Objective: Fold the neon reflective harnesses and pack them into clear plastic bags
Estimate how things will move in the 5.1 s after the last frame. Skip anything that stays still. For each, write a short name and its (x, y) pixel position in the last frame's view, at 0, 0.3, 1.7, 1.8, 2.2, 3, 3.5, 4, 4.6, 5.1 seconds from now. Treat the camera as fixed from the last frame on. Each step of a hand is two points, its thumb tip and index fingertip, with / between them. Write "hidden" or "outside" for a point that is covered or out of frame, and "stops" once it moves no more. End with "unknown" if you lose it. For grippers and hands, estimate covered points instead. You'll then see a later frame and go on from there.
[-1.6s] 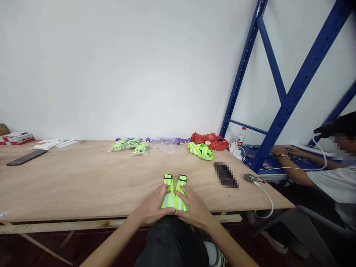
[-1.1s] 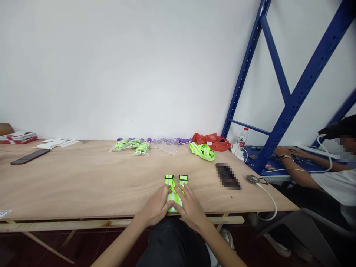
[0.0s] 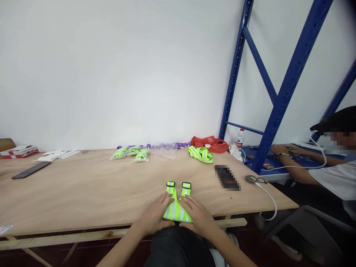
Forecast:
neon reflective harness: (178, 205) (178, 204) (180, 192) (180, 192) (180, 192) (181, 191) (181, 191) (180, 191) (180, 186) (180, 188)
left hand: (172, 226)/(175, 203) (177, 220)/(174, 204) (174, 178)/(172, 182) (174, 178)/(171, 183) (174, 178)/(171, 184) (175, 178)/(175, 181) (174, 178)/(175, 178) stops
right hand: (181, 227)/(176, 201) (178, 223)/(177, 203) (181, 182)/(183, 182) (181, 183)/(183, 179) (182, 183)/(184, 184) (179, 180)/(183, 178) (176, 185)/(176, 182) (178, 184)/(178, 181) (179, 180)/(180, 178) (179, 182)/(179, 177)

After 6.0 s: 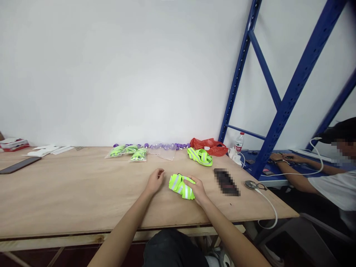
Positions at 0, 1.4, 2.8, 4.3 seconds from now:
neon reflective harness: (181, 186) (181, 172) (182, 172) (177, 180)
clear plastic bag: (156, 150) (156, 149) (165, 152) (169, 157)
left hand: (163, 172)/(165, 172) (159, 159)/(157, 158) (161, 165)/(166, 153) (166, 166)/(170, 166)
right hand: (183, 180)/(183, 177) (182, 167)/(182, 166) (183, 165)/(184, 164) (178, 172)/(176, 171)

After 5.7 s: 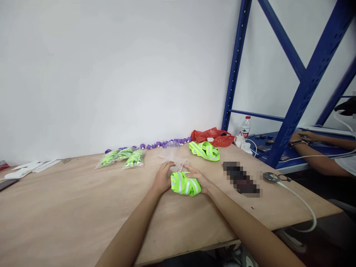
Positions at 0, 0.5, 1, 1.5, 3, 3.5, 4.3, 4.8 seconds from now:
neon reflective harness: (185, 184) (185, 177) (188, 173) (189, 172) (186, 171) (183, 169) (181, 166) (181, 164)
left hand: (175, 175)/(176, 166) (174, 170)/(174, 169) (176, 168)/(177, 167) (184, 172)/(184, 173) (189, 168)/(188, 166) (185, 168)/(182, 165) (185, 168)/(184, 166) (188, 168)/(186, 166)
right hand: (185, 175)/(180, 164) (186, 170)/(184, 163) (190, 166)/(191, 162) (191, 165)/(192, 159) (191, 165)/(192, 162) (189, 165)/(192, 162) (185, 169)/(187, 165) (187, 167)/(187, 163)

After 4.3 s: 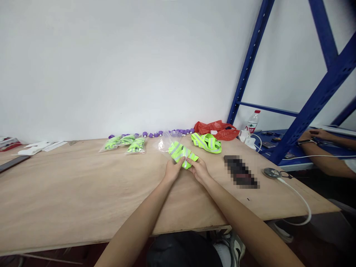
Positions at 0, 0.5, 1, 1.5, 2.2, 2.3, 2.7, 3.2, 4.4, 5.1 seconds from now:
neon reflective harness: (182, 155) (182, 153) (177, 152) (176, 150) (172, 148) (171, 148) (175, 148) (174, 147) (176, 150) (179, 151)
clear plastic bag: (174, 149) (174, 149) (170, 148) (174, 149) (172, 148) (171, 148) (174, 148) (174, 148) (177, 152) (180, 153)
right hand: (186, 158)/(188, 154) (188, 156)/(189, 153) (185, 161)/(184, 155) (186, 158)/(185, 155) (186, 162)/(184, 155) (186, 163)/(183, 155) (185, 163)/(184, 157) (186, 161)/(184, 157) (188, 154)/(187, 160) (185, 159)/(186, 163)

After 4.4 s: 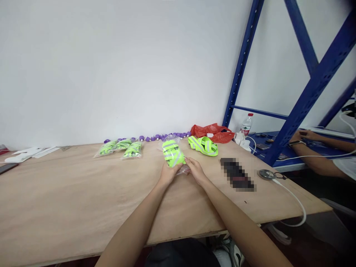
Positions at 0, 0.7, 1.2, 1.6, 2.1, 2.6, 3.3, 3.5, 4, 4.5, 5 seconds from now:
neon reflective harness: (173, 154) (176, 154) (178, 152) (178, 152) (178, 152) (178, 153) (182, 154) (182, 156) (183, 161) (180, 177) (182, 181)
clear plastic bag: (174, 156) (177, 157) (178, 154) (178, 154) (178, 155) (179, 155) (182, 156) (182, 158) (183, 162) (181, 177) (182, 180)
left hand: (183, 163)/(180, 159) (184, 166)/(182, 160) (181, 168)/(180, 169) (181, 166)/(182, 163) (181, 166)/(183, 164) (181, 166)/(183, 165) (171, 158)/(176, 164) (175, 165)/(176, 157) (178, 164)/(180, 157) (173, 157)/(175, 163) (176, 159)/(178, 165)
right hand: (185, 158)/(184, 164) (181, 163)/(183, 167) (184, 160)/(183, 163) (179, 166)/(180, 162) (179, 166)/(180, 165) (180, 166)/(181, 167) (183, 163)/(184, 166) (184, 163)/(185, 165) (187, 158)/(183, 167) (196, 152)/(187, 161) (185, 161)/(184, 163)

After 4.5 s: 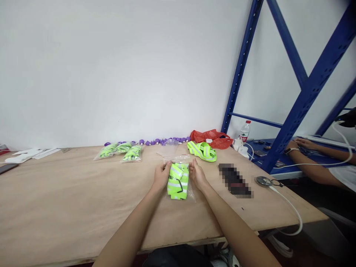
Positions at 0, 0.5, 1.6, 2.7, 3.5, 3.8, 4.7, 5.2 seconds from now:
neon reflective harness: (178, 182) (180, 186) (184, 189) stops
clear plastic bag: (180, 182) (181, 185) (185, 188) (180, 187) stops
left hand: (172, 161)/(174, 168) (175, 163)/(177, 169) (179, 168)/(182, 173) (177, 167)/(178, 173) (172, 162)/(175, 168) (171, 162)/(176, 166) (172, 163)/(176, 165) (173, 164)/(177, 169)
right hand: (194, 157)/(186, 166) (184, 166)/(182, 167) (188, 161)/(188, 170) (182, 168)/(182, 170) (187, 162)/(186, 167) stops

